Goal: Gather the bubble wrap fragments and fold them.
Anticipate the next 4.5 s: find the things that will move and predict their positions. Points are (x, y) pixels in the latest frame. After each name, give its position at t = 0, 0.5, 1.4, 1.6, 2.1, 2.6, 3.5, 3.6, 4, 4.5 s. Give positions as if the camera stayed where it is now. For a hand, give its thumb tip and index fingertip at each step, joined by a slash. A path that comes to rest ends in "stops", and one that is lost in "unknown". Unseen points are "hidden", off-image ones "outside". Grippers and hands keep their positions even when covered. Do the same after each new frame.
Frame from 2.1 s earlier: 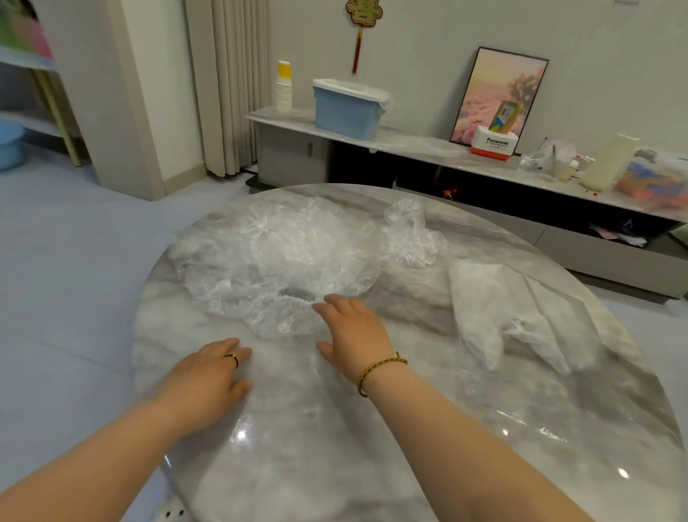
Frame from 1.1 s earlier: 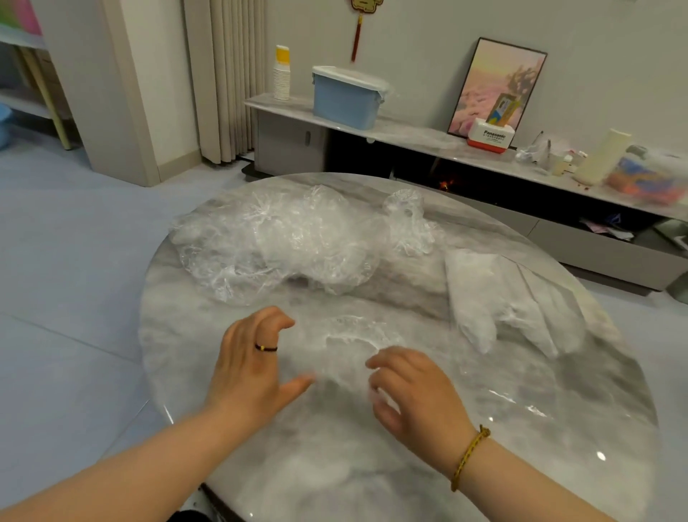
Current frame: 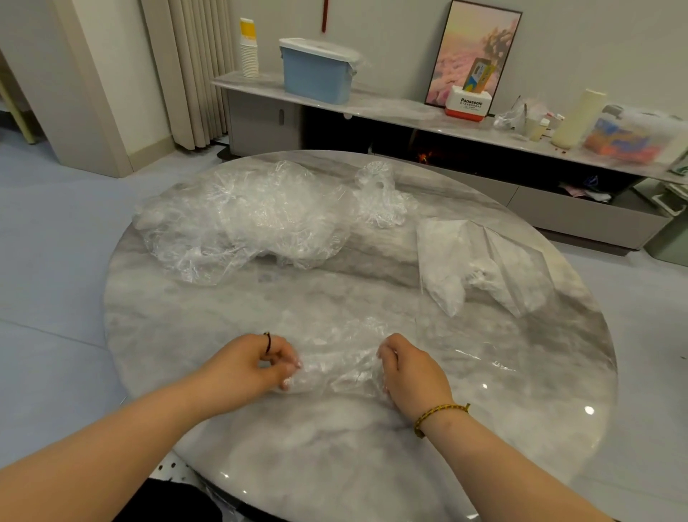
clear elastic-edged plastic cover: (338, 361) (329, 366) (337, 365) (339, 367) (333, 371) (331, 375) (343, 372) (342, 373) (353, 363) (344, 368)
left hand: (292, 361)/(298, 367) (286, 336)/(279, 338) (333, 368)/(335, 310) (335, 371)/(338, 314) (341, 340)/(335, 321) (288, 351)/(300, 357) (322, 371)/(314, 372) (323, 365)/(320, 360) (349, 351)/(333, 358) (350, 379)/(344, 321)
right hand: (384, 341)/(378, 353) (375, 345)/(388, 367) (346, 370)/(343, 357) (359, 370)/(342, 319) (347, 365)/(340, 356) (291, 447)/(293, 444) (369, 358)/(371, 359) (379, 362)/(375, 360) (381, 355)/(379, 321) (352, 353)/(351, 321)

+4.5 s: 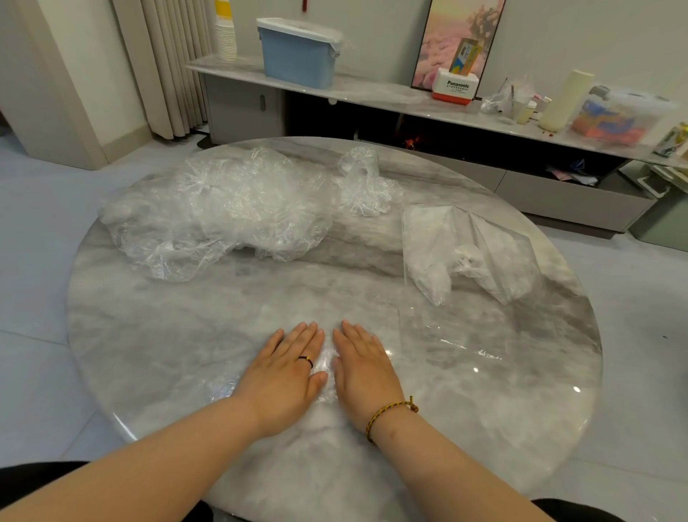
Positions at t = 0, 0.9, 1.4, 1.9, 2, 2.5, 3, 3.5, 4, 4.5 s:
clear elastic-edged plastic cover: (325, 364) (321, 341) (365, 343) (453, 310) (452, 312) (457, 301) (438, 268) (419, 263) hidden hidden
clear plastic bag holding folded plastic: (468, 271) (468, 271) (468, 271) (468, 271) (469, 270) (459, 279) (421, 264) (412, 265) (410, 260) (422, 259)
left hand: (328, 376)/(325, 314) (321, 346)/(308, 342) (374, 344)/(373, 324) (431, 301)/(416, 296) (438, 306)/(415, 295) (399, 324)/(414, 306) (387, 331)/(393, 270) (387, 338)/(397, 275) (373, 334)/(388, 275) (376, 328)/(393, 285)
right hand: (334, 347)/(333, 314) (345, 319)/(346, 290) (374, 324)/(380, 327) (477, 314)/(484, 312) (474, 317)/(468, 314) (475, 316)/(473, 313) (454, 264)/(454, 256) (427, 270)/(431, 265) (434, 267)/(424, 245) (407, 274)/(401, 256)

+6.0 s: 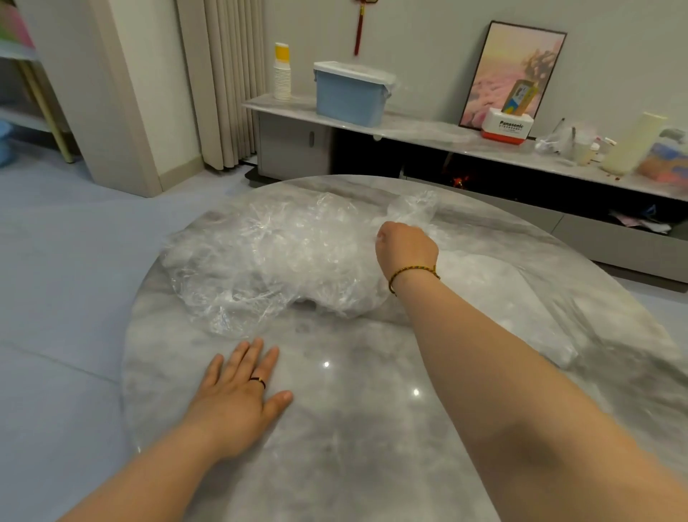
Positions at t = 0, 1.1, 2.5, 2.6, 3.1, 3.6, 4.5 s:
clear elastic-edged plastic cover: (355, 253) (397, 334) (385, 451) (387, 447) (386, 406) (377, 400) (387, 421)
left hand: (287, 381)/(272, 332) (309, 333)/(322, 336) (317, 479)/(318, 497) (320, 481)/(332, 484) (313, 416)/(320, 396) (312, 403)/(321, 404) (375, 439)/(365, 415)
right hand: (391, 233)/(383, 236) (480, 348)/(485, 356) (452, 489)/(426, 458) (443, 476)/(423, 450) (436, 435)/(440, 458) (439, 417)/(445, 448) (438, 414)/(429, 360)

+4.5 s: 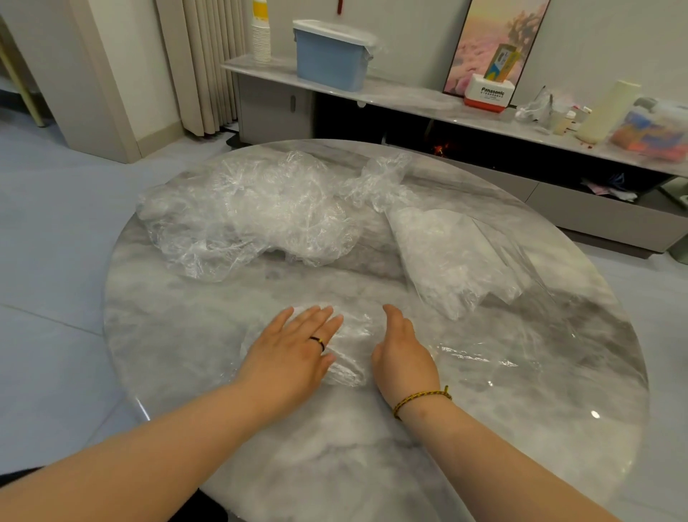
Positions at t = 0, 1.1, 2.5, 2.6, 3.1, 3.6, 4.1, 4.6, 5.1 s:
clear elastic-edged plastic cover: (342, 347) (325, 350) (337, 350) (335, 349) (345, 354) (334, 353) (333, 349) (339, 330) (430, 316)
left hand: (327, 356)/(324, 343) (312, 317)/(319, 316) (333, 373)/(304, 365) (317, 358)/(296, 370) (333, 351)/(337, 316) (331, 364)/(328, 306) (332, 343)/(318, 295) (329, 326)/(312, 325) (394, 309)/(386, 295)
right hand: (387, 341)/(382, 299) (351, 360)/(348, 368) (366, 353)/(355, 363) (362, 342)/(353, 352) (352, 344)/(361, 335) (342, 350)/(335, 308) (340, 341)/(346, 304) (362, 329)/(378, 300) (419, 316)/(430, 327)

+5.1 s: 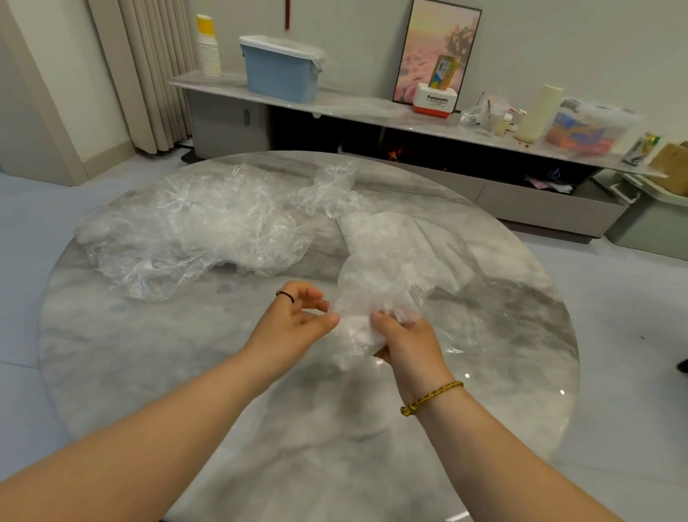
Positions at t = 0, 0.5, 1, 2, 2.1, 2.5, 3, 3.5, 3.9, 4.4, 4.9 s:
clear elastic-edged plastic cover: (371, 312) (479, 314) (394, 323) (399, 301) (390, 303) (397, 307) hidden hidden hidden hidden hidden
clear elastic-edged plastic cover: hidden hidden hidden hidden hidden hidden hidden hidden hidden (254, 240) (281, 249)
clear plastic bag holding folded plastic: (409, 269) (409, 269) (414, 277) (399, 292) (399, 291) (397, 291) (405, 280) (412, 277) stops
left hand: (336, 309)/(326, 296) (394, 336)/(398, 324) (347, 335)/(362, 299) (324, 365)/(345, 336) (324, 364)/(345, 332) (317, 364)/(347, 323) (340, 345)/(354, 304) (311, 314)/(313, 300) (215, 326)/(190, 291) (212, 323)/(187, 287) (222, 322)/(180, 274)
right hand: (362, 313)/(370, 322) (481, 313)/(488, 320) (412, 332)/(385, 310) (417, 306)/(409, 286) (401, 312)/(391, 294) (397, 309)/(400, 289) (399, 303)/(407, 274) (389, 287)/(380, 294) (274, 280)/(273, 252) (284, 258)/(279, 245) (319, 254)/(316, 254)

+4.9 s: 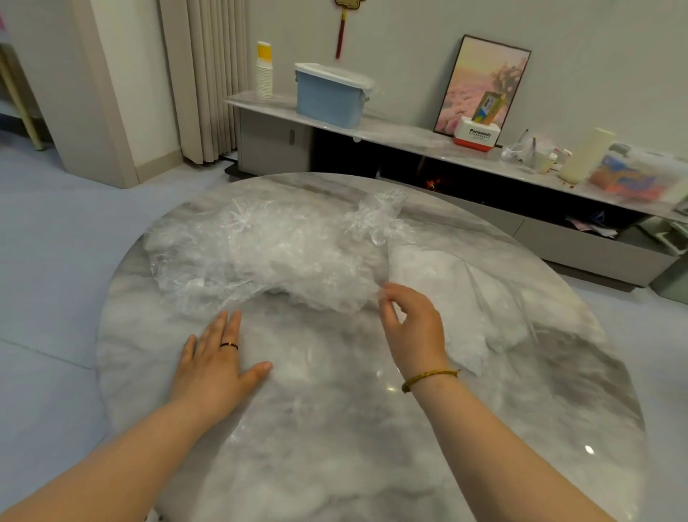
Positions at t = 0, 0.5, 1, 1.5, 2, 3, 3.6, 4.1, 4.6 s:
clear elastic-edged plastic cover: (339, 280) (312, 402) (299, 401) (301, 393) (304, 404) (306, 431) (308, 430) (300, 419) (306, 407)
left hand: (273, 348)/(236, 294) (269, 464)/(272, 456) (244, 418)/(262, 424) (236, 422)/(236, 423) (240, 381)/(238, 394) (310, 440)/(312, 361) (312, 437)/(314, 362) (270, 395)/(267, 395) (255, 387)/(292, 399)
right hand: (379, 290)/(373, 288) (323, 494)/(306, 456) (322, 469)/(316, 426) (374, 415)/(361, 416) (380, 388)/(384, 400) (313, 435)/(305, 416) (312, 435)/(314, 401) (273, 502)/(270, 487) (273, 485)/(267, 480)

